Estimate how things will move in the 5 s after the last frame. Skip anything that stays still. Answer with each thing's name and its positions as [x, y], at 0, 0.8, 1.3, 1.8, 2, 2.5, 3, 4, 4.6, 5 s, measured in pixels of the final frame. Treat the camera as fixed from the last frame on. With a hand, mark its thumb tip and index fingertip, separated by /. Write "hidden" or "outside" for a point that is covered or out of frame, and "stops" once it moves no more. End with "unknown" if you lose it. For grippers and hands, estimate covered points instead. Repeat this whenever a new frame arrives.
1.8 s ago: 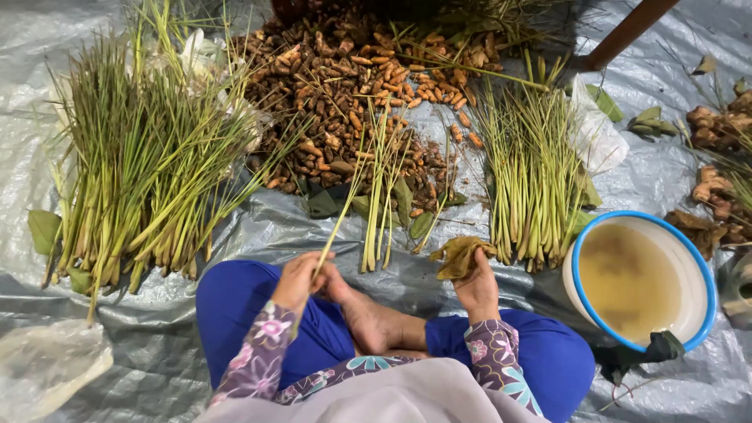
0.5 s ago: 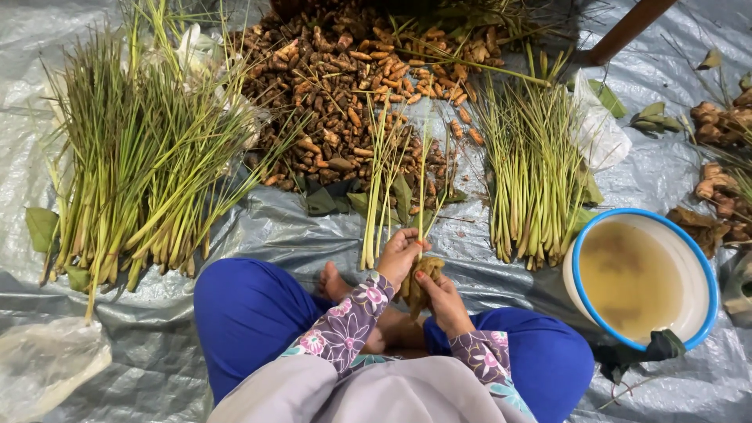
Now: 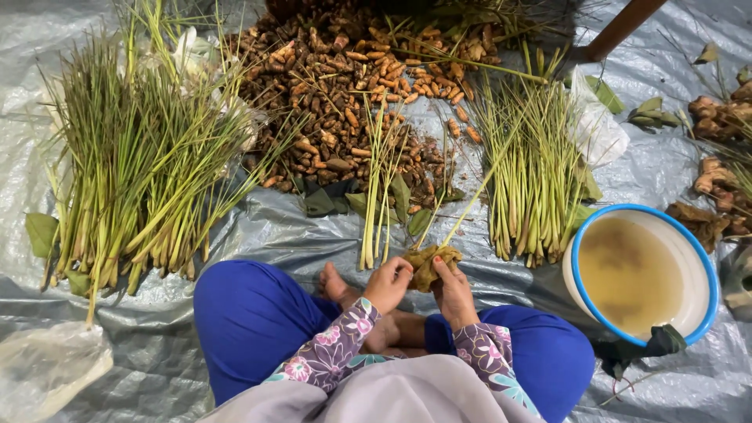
long lemongrass stalk: [469, 208] [451, 205] [450, 225] [451, 217] [447, 232] [442, 250] [433, 255] [413, 284] [406, 290] [400, 299]
left hand: [408, 271]/[412, 269] [419, 279]/[420, 275] [415, 301]/[416, 292] [419, 283]/[419, 279] [411, 291]/[415, 285] [396, 308]/[402, 302] [413, 291]/[417, 287] [401, 307]/[404, 303] [395, 306]/[400, 302] [389, 314]/[394, 310]
right hand: [434, 259]/[431, 257] [422, 267]/[421, 264] [430, 263]/[430, 260] [418, 272]/[418, 270] [422, 266]/[421, 264] [427, 265]/[427, 266] [419, 268]/[418, 267] [432, 260]/[431, 258] stops

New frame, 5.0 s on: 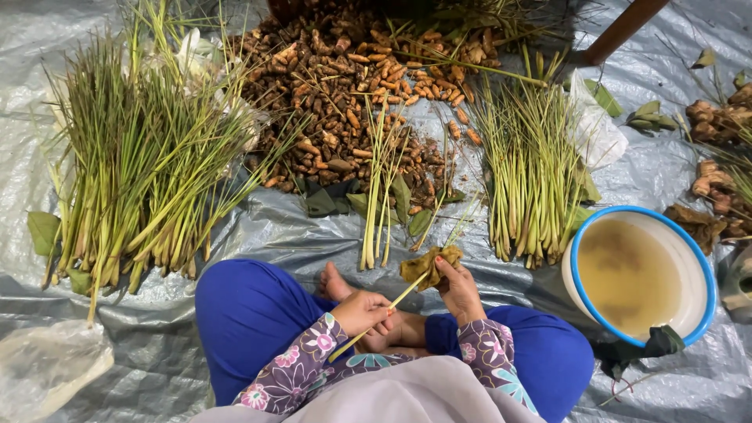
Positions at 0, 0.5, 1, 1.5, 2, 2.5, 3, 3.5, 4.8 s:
yellow-brown wiping cloth: [429, 266] [433, 262] [438, 260] [445, 258] [448, 257] [457, 255] [453, 259] [443, 263] hidden
long lemongrass stalk: [401, 297] [397, 299] [385, 304] [369, 311] [355, 305] [319, 270] [374, 189] [379, 172] hidden
left hand: [390, 312]/[395, 309] [377, 319]/[381, 315] [363, 326]/[363, 333] [347, 328]/[349, 336] [325, 325]/[330, 331] [312, 280]/[318, 281] [385, 199]/[381, 195] [389, 191]/[374, 175] [496, 217]/[493, 223]
right hand: [436, 258]/[434, 257] [443, 255]/[441, 253] [449, 254]/[446, 251] [455, 252]/[455, 248] [460, 250]/[458, 247] [473, 246]/[472, 246] [465, 249]/[464, 247] [452, 252]/[451, 250] [437, 259]/[437, 261]

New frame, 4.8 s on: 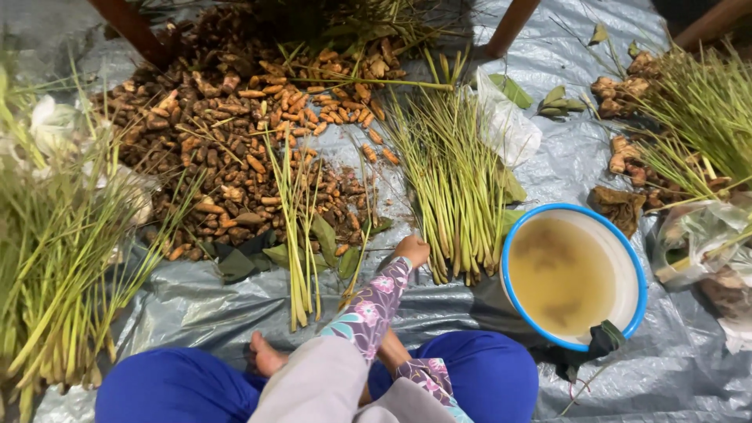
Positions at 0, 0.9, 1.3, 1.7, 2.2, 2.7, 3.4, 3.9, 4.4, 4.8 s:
yellow-brown wiping cloth: hidden [352, 320] [355, 325] [354, 331] [351, 336] [350, 336] [353, 328] [352, 325] [358, 324] [361, 321]
thin lemongrass stalk: [416, 217] [339, 287] [353, 315] [353, 328] [345, 350] [340, 360] [276, 311] [344, 333] [329, 363] [305, 365]
left hand: [425, 247]/[425, 252] [331, 323]/[329, 303] [344, 342]/[337, 336] [342, 362]/[335, 355] [335, 379]/[334, 365] [335, 372]/[340, 368] [277, 336]/[284, 329] [349, 351]/[348, 348] [317, 387]/[322, 386] [280, 390]/[286, 387]
right hand: [366, 315]/[367, 316] [359, 317]/[354, 312] [347, 334]/[346, 328] [349, 329]/[349, 325] [349, 328]/[350, 325] [352, 325]/[354, 322] [360, 318]/[357, 316] [344, 335]/[341, 333] [362, 316]/[361, 313] [365, 314]/[364, 311]

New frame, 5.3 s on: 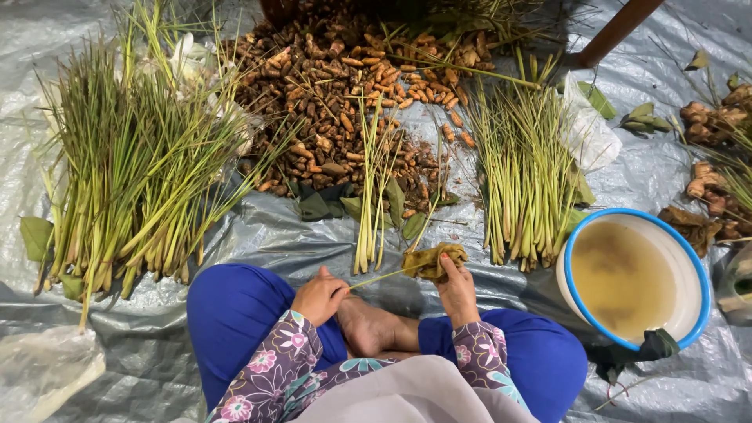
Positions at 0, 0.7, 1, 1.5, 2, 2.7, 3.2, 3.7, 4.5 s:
yellow-brown wiping cloth: [432, 261] [448, 256] [452, 256] [454, 255] [452, 258] [451, 257] [451, 258] [449, 257] [519, 253]
thin lemongrass stalk: [368, 282] [308, 255] [279, 247] [247, 245] [310, 213] [367, 212] [369, 209] [370, 208] hidden
left hand: [346, 291]/[348, 291] [293, 258]/[290, 261] [259, 251]/[255, 252] [235, 253]/[235, 248] [313, 232]/[313, 228] [378, 227]/[370, 229] [382, 224]/[375, 227] [384, 242]/[372, 239] [492, 238]/[481, 238]
right hand: [443, 255]/[440, 253] [461, 253]/[460, 248] [466, 251]/[466, 247] [471, 251]/[470, 247] [468, 252]/[465, 249] [463, 251]/[461, 248] [460, 250]/[458, 248] [460, 248]/[459, 247] [530, 258]/[522, 253]

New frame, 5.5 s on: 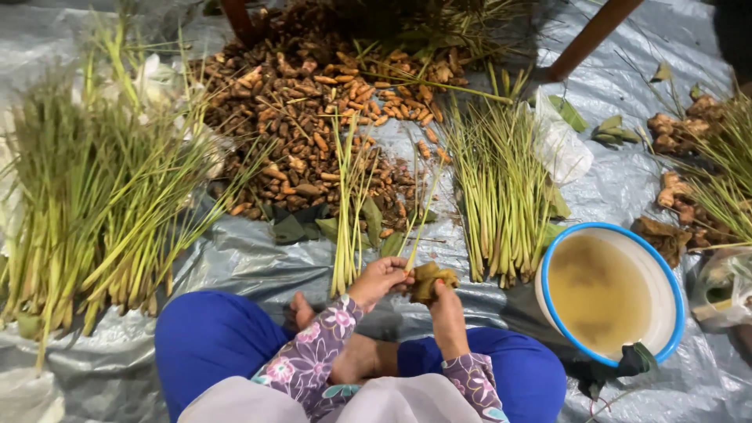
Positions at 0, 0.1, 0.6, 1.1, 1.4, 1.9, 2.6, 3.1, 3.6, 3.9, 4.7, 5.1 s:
yellow-brown wiping cloth: [430, 281] [419, 285] [396, 299] [392, 302] [392, 300] [385, 302] [395, 298] [394, 295] [390, 301] [391, 301] stops
slender lemongrass stalk: [421, 227] [418, 231] [411, 262] [410, 280] [407, 278] [396, 271] [401, 300] [393, 294] [399, 280] [401, 285] [398, 300] [388, 293]
left hand: [408, 274]/[409, 268] [402, 285]/[403, 280] [391, 311]/[389, 302] [386, 327]/[386, 319] [387, 321]/[390, 317] [383, 317]/[386, 318] [388, 330]/[391, 327] [384, 322]/[387, 318] [383, 317]/[384, 313] [385, 325]/[387, 322] [390, 326]/[394, 323] [385, 316]/[386, 314]
right hand: [435, 289]/[426, 290] [420, 289]/[408, 286] [393, 301]/[392, 299] [401, 296]/[398, 298] [397, 298]/[394, 298] [381, 309]/[379, 315] [400, 295]/[399, 294] [408, 291]/[402, 288] [387, 306]/[383, 307] [395, 301]/[392, 301] [401, 297]/[398, 296] [403, 291]/[393, 292]

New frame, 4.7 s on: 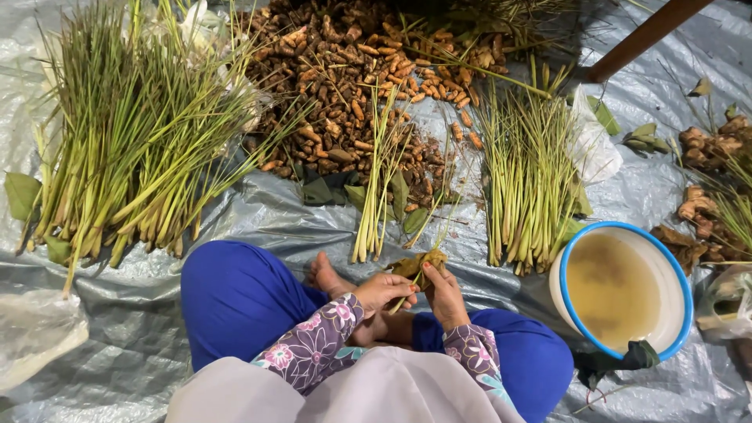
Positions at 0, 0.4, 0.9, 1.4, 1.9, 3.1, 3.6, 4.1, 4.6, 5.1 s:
yellow-brown wiping cloth: [418, 267] [421, 262] [417, 269] [420, 266] [421, 268] [422, 267] [422, 267] [400, 257] [330, 245] [310, 225]
slender lemongrass stalk: [423, 268] [415, 259] [421, 273] [414, 278] [412, 283] [411, 281] [408, 285] [379, 278] [329, 273] [313, 255]
left hand: [414, 289]/[417, 288] [410, 280]/[411, 279] [410, 291]/[412, 288] [416, 282]/[419, 285] [411, 287]/[416, 290] [411, 283]/[415, 285] [406, 290]/[409, 291] [387, 267]/[392, 265] [341, 262]/[349, 255] [322, 248]/[330, 241]
right hand: [425, 265]/[422, 265] [431, 259]/[419, 259] [423, 265]/[420, 263] [424, 268]/[421, 266] [424, 264]/[422, 264] [424, 265]/[420, 267] [428, 261]/[425, 262] [409, 247]/[394, 250] [327, 251]/[327, 258] [307, 220]/[312, 225]

